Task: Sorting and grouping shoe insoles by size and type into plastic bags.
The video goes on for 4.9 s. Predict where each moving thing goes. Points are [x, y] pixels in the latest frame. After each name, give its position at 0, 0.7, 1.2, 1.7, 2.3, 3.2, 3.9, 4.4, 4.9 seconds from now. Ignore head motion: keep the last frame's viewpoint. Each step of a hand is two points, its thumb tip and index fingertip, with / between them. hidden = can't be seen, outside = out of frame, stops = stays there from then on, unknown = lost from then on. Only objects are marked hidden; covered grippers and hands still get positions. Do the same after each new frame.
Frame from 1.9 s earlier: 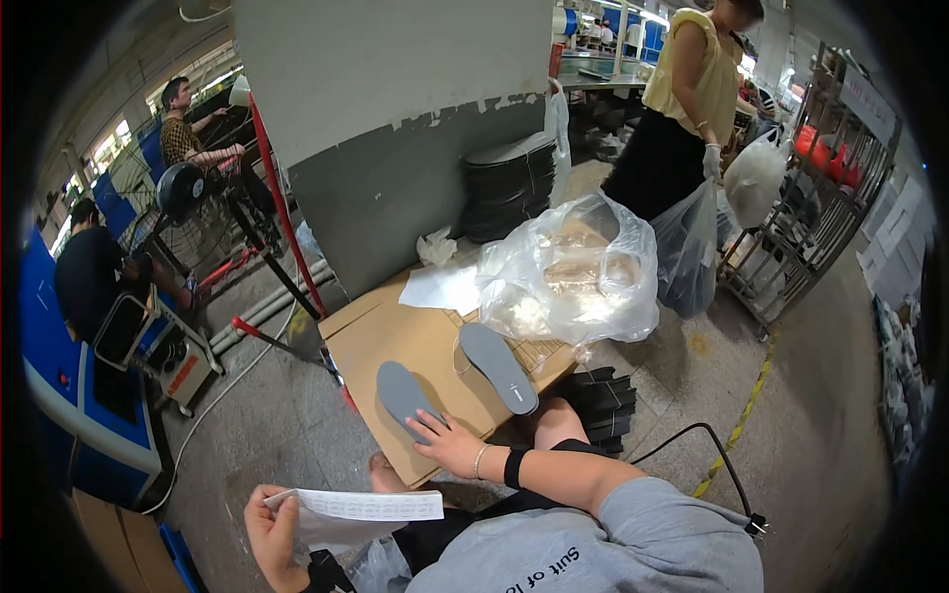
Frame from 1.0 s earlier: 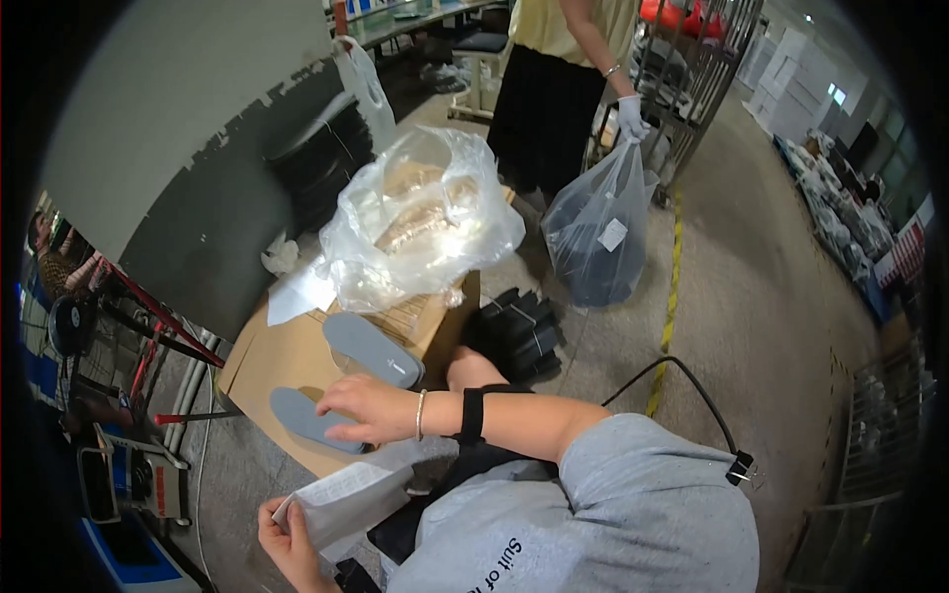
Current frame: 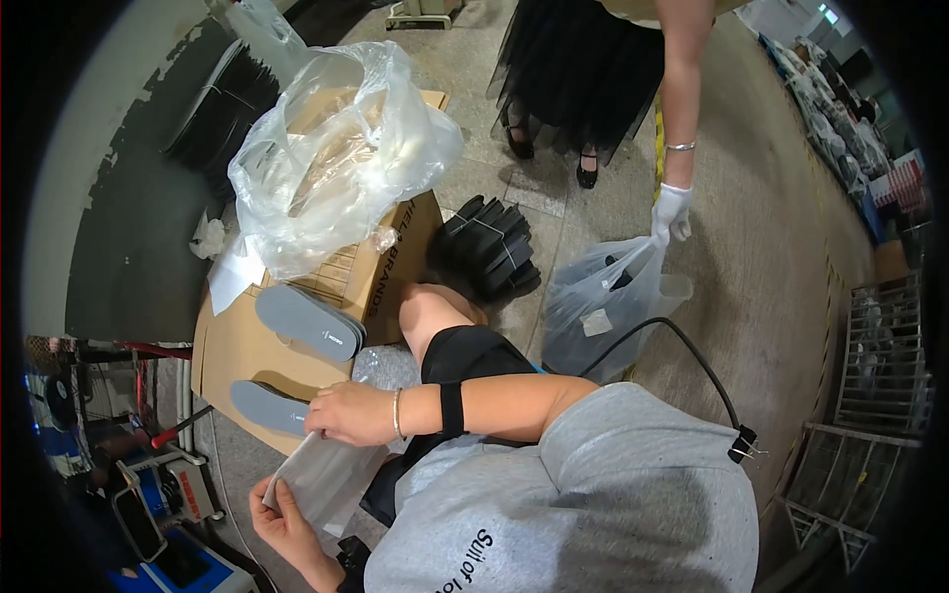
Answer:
white sticker label sheet: [323, 474] [323, 464] [345, 444] [365, 461] [350, 476] [365, 429] [370, 423] [365, 411] [361, 419]
left hand: [278, 482]/[278, 482] [277, 477]/[275, 474] [310, 465]/[306, 457] [359, 477]/[353, 467] [333, 511]/[324, 497] [347, 450]/[352, 438] [347, 444]/[357, 439] [349, 441]/[353, 429] [345, 441]/[351, 430]
right hand: [329, 440]/[316, 433] [330, 430]/[320, 423] [346, 405]/[336, 401] [370, 430]/[361, 431] [349, 445]/[344, 442] [344, 444]/[331, 442] [349, 443]/[341, 439] [328, 420]/[331, 414] [340, 441]/[344, 438]

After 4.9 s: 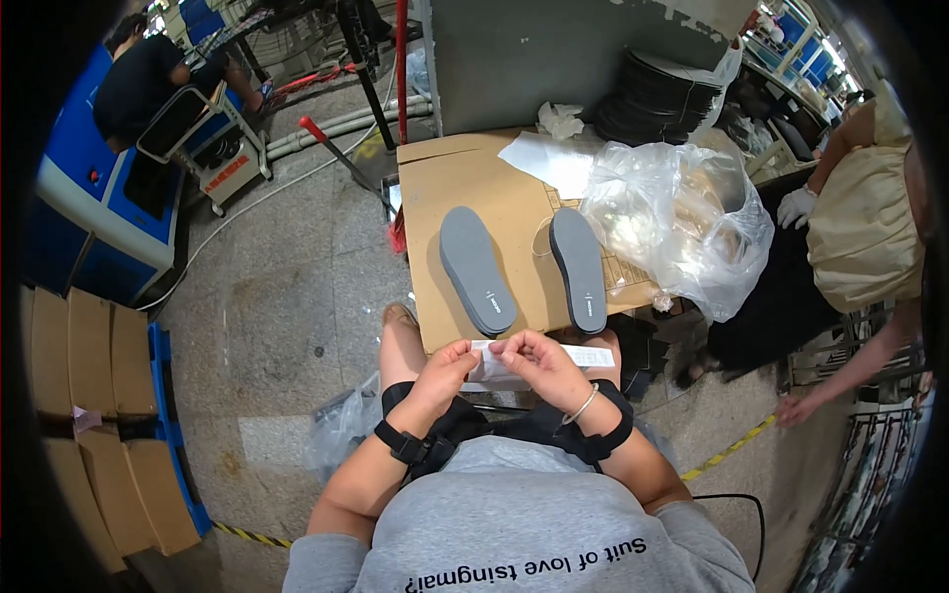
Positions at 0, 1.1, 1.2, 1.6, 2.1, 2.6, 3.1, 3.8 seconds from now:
white sticker label sheet: [526, 362] [535, 390] [536, 391] [536, 389] [534, 390] [524, 388] [519, 370] [518, 370]
gray insole: [476, 268] [476, 268] [476, 268] [476, 268] [476, 268] [471, 265] [529, 258] [529, 258]
left hand: [479, 352]/[491, 352] [484, 377]/[489, 371] [484, 377]/[489, 371] [482, 378]/[488, 372] [483, 381]/[486, 375] [486, 384]/[485, 379] [480, 363]/[491, 359] [471, 358]/[479, 362]
right hand: [504, 355]/[506, 357] [480, 304]/[485, 301] [479, 307]/[485, 304] [477, 310]/[482, 309] [475, 311]/[480, 305] [470, 302]/[487, 269] [501, 356]/[502, 346] [500, 337]/[503, 331]

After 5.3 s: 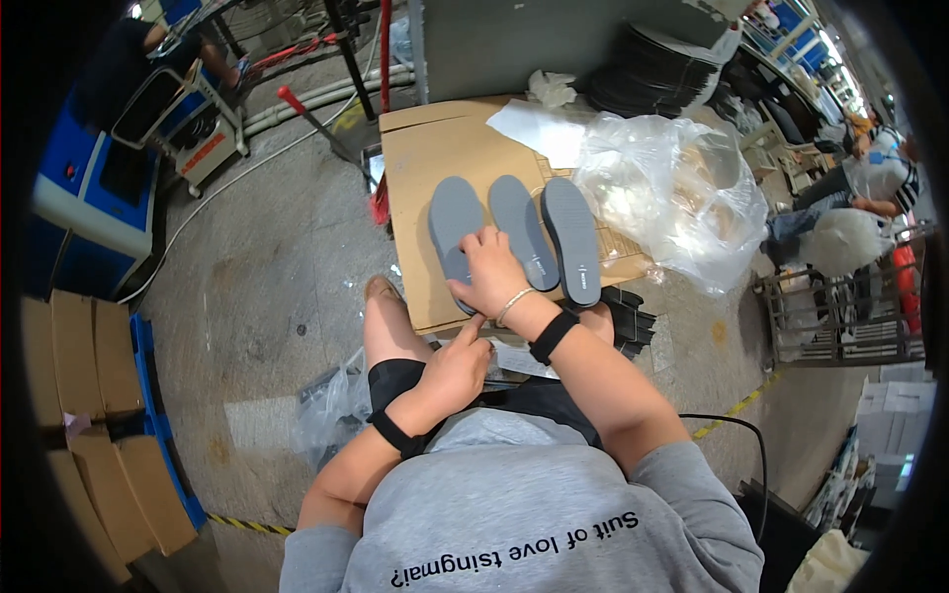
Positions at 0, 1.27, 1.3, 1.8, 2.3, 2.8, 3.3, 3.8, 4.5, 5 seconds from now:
white sticker label sheet: [519, 360] [514, 332] [514, 332] [512, 351] [518, 367] [517, 368] [517, 367] [517, 358] [495, 337] [492, 338]
gray insole: [458, 237] [507, 225] [507, 225] [507, 225] [507, 225] [507, 225] [507, 225] [507, 225] hidden hidden
gray insole: hidden [459, 241] [459, 241] [459, 241] [459, 241] [459, 241] [457, 239] [503, 218] [511, 222] [511, 222]
left hand: [489, 356]/[485, 354] [470, 326]/[475, 330] [470, 326]/[476, 330] [477, 337]/[477, 338] [478, 345]/[474, 342] [476, 346]/[471, 347] [477, 346]/[475, 343] [469, 343]/[468, 340] [463, 332]/[462, 332] [460, 329]/[457, 330]
right hand: [459, 280]/[467, 249] [491, 333]/[489, 326] [491, 333]/[489, 326] [496, 282]/[496, 284] [467, 277]/[472, 274] [460, 282]/[463, 280] [453, 280]/[462, 251] [496, 270]/[505, 250] [484, 334]/[484, 325] [485, 328]/[487, 322]

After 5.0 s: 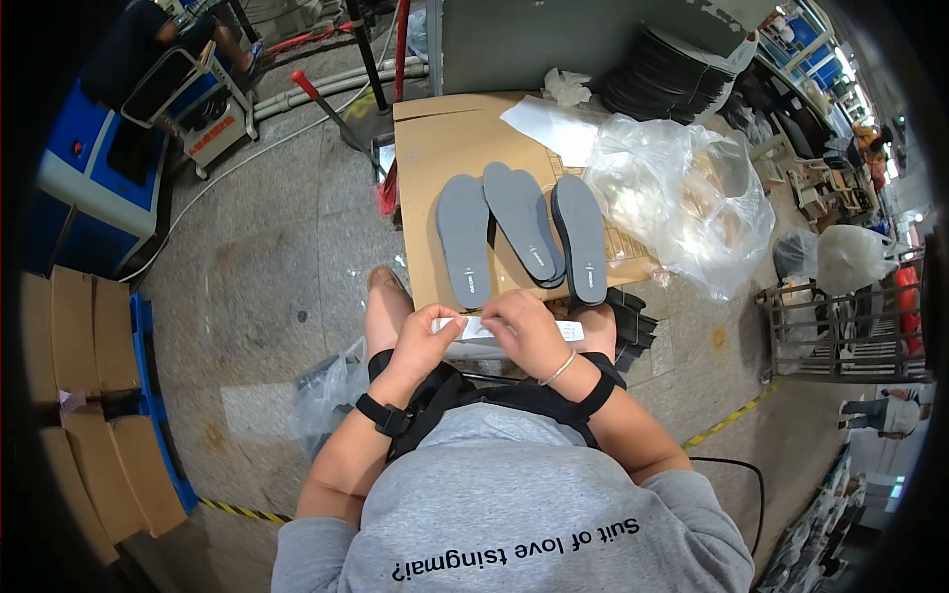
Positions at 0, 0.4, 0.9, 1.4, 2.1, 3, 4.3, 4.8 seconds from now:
white sticker label sheet: [497, 332] [513, 361] [512, 362] [515, 362] [507, 350] [490, 336] [511, 351] [509, 353]
gray insole: [464, 240] [464, 240] [464, 240] [469, 236] [509, 218] stops
left hand: [465, 321]/[462, 322] [487, 347]/[484, 341] [480, 350]/[480, 346] [484, 349]/[481, 343] [471, 339]/[467, 334] [467, 327]/[470, 322] [478, 351]/[484, 341] [475, 355]/[485, 341]
right hand: [491, 321]/[493, 315] [475, 273]/[480, 270] [470, 283]/[471, 280] [466, 282]/[469, 263] [501, 284]/[512, 262] [485, 331]/[484, 321] [473, 281]/[477, 278] [471, 285]/[473, 278]

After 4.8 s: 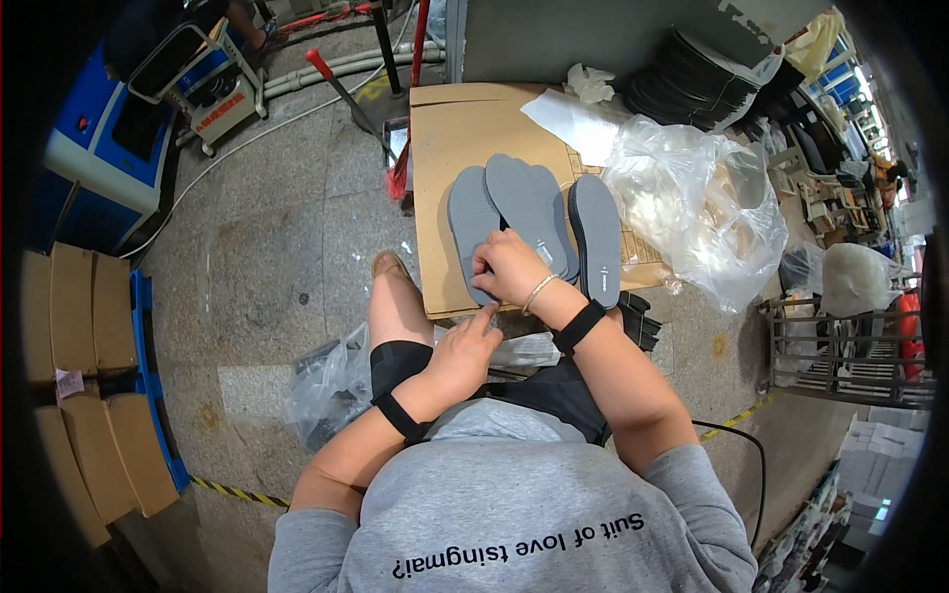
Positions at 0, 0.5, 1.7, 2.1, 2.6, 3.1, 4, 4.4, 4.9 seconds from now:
white sticker label sheet: [516, 351] [512, 355] [493, 337] [490, 335] [506, 353] [504, 353] [502, 352] [486, 329] [484, 341]
gray insole: [474, 230] [474, 226] [536, 207] [536, 207] [536, 207] [536, 207] [536, 207] hidden hidden
gray insole: hidden hidden [474, 232] [474, 232] [474, 232] [474, 232] [515, 192] [542, 213] [542, 213]
left hand: [482, 351]/[493, 338] [488, 351]/[496, 343] [478, 319]/[477, 316] [477, 317]/[475, 315] [484, 339]/[486, 333] [481, 343]/[485, 336] [480, 340]/[481, 337] [470, 319]/[468, 317] [479, 318]/[473, 321]
right hand: [481, 280]/[483, 273] [469, 271]/[483, 235] [502, 327]/[500, 317] [503, 324]/[503, 315] [485, 274]/[488, 269] [481, 279]/[483, 271] [513, 244]/[523, 218] [510, 324]/[510, 309] [502, 323]/[501, 316]

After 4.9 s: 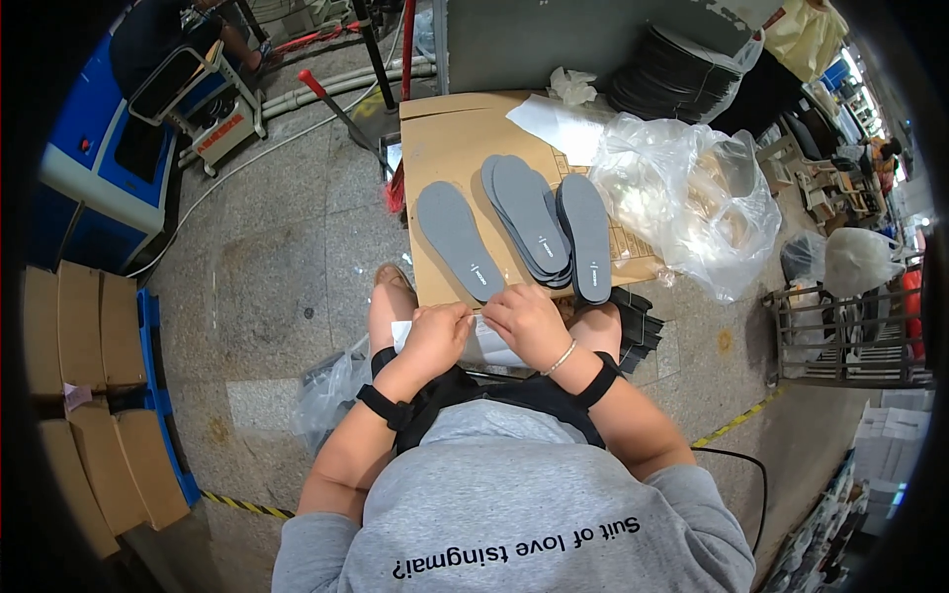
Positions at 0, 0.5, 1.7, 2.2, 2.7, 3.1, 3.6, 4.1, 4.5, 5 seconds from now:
gray insole: [458, 240] [458, 240] [460, 240] [464, 238] [455, 230] [522, 212] stops
left hand: [472, 319]/[467, 323] [468, 321]/[466, 320] [473, 351]/[473, 343] [471, 350]/[472, 344] [471, 347]/[473, 344] [463, 321]/[462, 320] [471, 320]/[468, 324] [467, 319]/[465, 320] [481, 348]/[481, 339] [491, 351]/[492, 340]
right hand: [494, 323]/[493, 315] [496, 290]/[500, 285] [457, 282]/[460, 279] [458, 287]/[461, 272] [456, 268]/[464, 237] [498, 330]/[497, 310] [495, 326]/[492, 314] [492, 321]/[491, 313] [472, 278]/[476, 274] [471, 276]/[476, 272]

